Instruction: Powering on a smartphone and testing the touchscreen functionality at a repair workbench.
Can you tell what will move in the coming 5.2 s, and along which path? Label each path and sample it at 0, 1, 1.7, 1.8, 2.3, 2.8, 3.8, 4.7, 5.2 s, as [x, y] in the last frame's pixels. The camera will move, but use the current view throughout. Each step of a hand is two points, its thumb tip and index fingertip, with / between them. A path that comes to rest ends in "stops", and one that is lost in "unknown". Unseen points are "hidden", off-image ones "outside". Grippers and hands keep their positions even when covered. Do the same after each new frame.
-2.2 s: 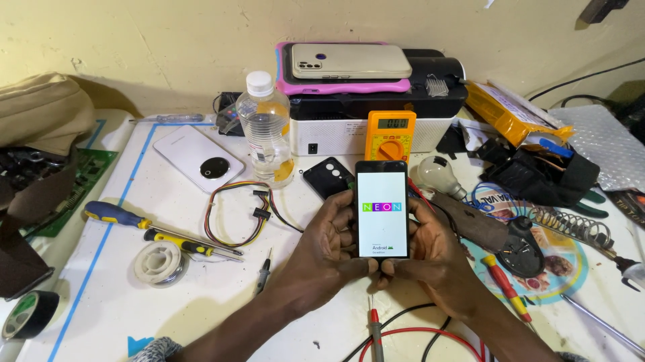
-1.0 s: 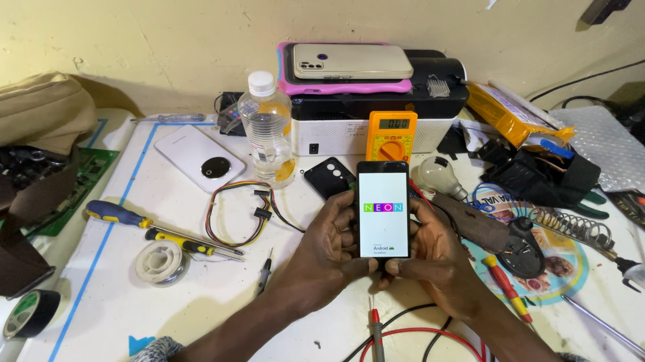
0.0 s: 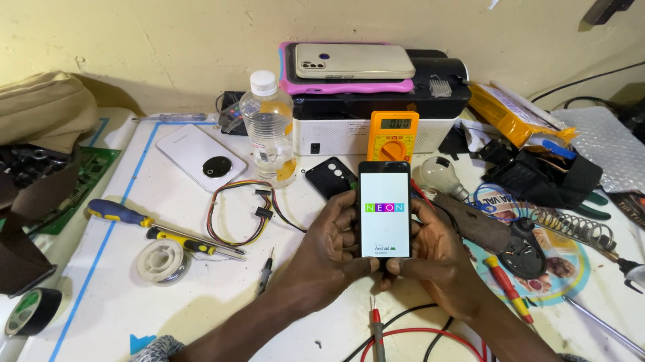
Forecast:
left hand: [382, 262]/[368, 194] [385, 264]/[368, 192] [381, 264]/[368, 195] [380, 265]/[368, 196] [384, 264]/[368, 193] [384, 263]/[369, 194] [383, 262]/[368, 194] [375, 239]/[371, 194] [376, 243]/[371, 192]
right hand: [386, 263]/[387, 201] [386, 263]/[387, 199] [386, 263]/[386, 202] [385, 265]/[386, 202] [385, 263]/[386, 202] [386, 265]/[388, 200] [385, 265]/[386, 203] [387, 247]/[384, 200] [395, 229]/[385, 196]

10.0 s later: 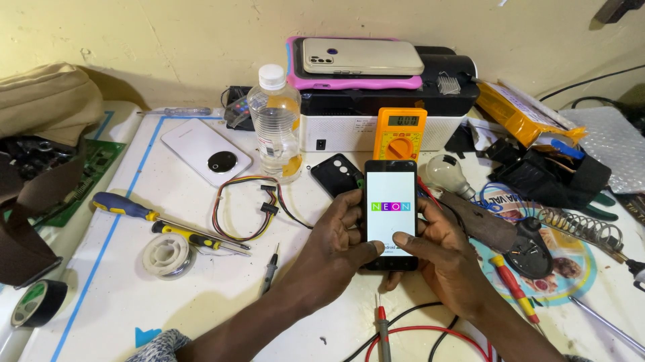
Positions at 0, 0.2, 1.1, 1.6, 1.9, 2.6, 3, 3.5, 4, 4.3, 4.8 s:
black smartphone with NEON logo screen: [390, 214] [390, 214] [391, 214] [391, 214] [391, 215] [381, 211] [385, 222] [378, 221] [374, 219] [372, 219] [392, 217]
left hand: [382, 243]/[376, 193] [381, 243]/[375, 193] [382, 242]/[375, 192] [382, 240]/[375, 193] [377, 228]/[378, 194] [400, 243]/[372, 181] [404, 248]/[384, 189] [399, 258]/[367, 196] [402, 254]/[360, 193] [401, 248]/[359, 190] [375, 227]/[377, 207]
right hand: [398, 236]/[391, 195] [398, 235]/[391, 196] [401, 232]/[393, 199] [401, 231]/[392, 198] [402, 233]/[393, 199] [401, 241]/[388, 196] [414, 230]/[399, 216] [408, 232]/[402, 235] [405, 225]/[403, 234] [405, 218]/[400, 227] [412, 210]/[409, 205]

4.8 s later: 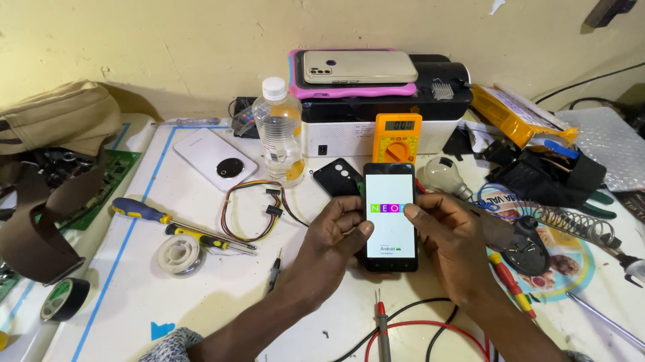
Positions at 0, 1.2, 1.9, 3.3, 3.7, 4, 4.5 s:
black smartphone with NEON logo screen: [390, 216] [376, 229] [377, 230] [377, 208] stops
left hand: [372, 225]/[375, 207] [390, 237]/[392, 205] [394, 241]/[389, 200] [355, 206]/[373, 185] [352, 204]/[371, 188] stops
right hand: [409, 210]/[407, 204] [404, 224]/[397, 236] [403, 225]/[397, 239] [411, 225]/[400, 192] [389, 250]/[397, 188] [379, 257]/[386, 196] [386, 253]/[388, 198]

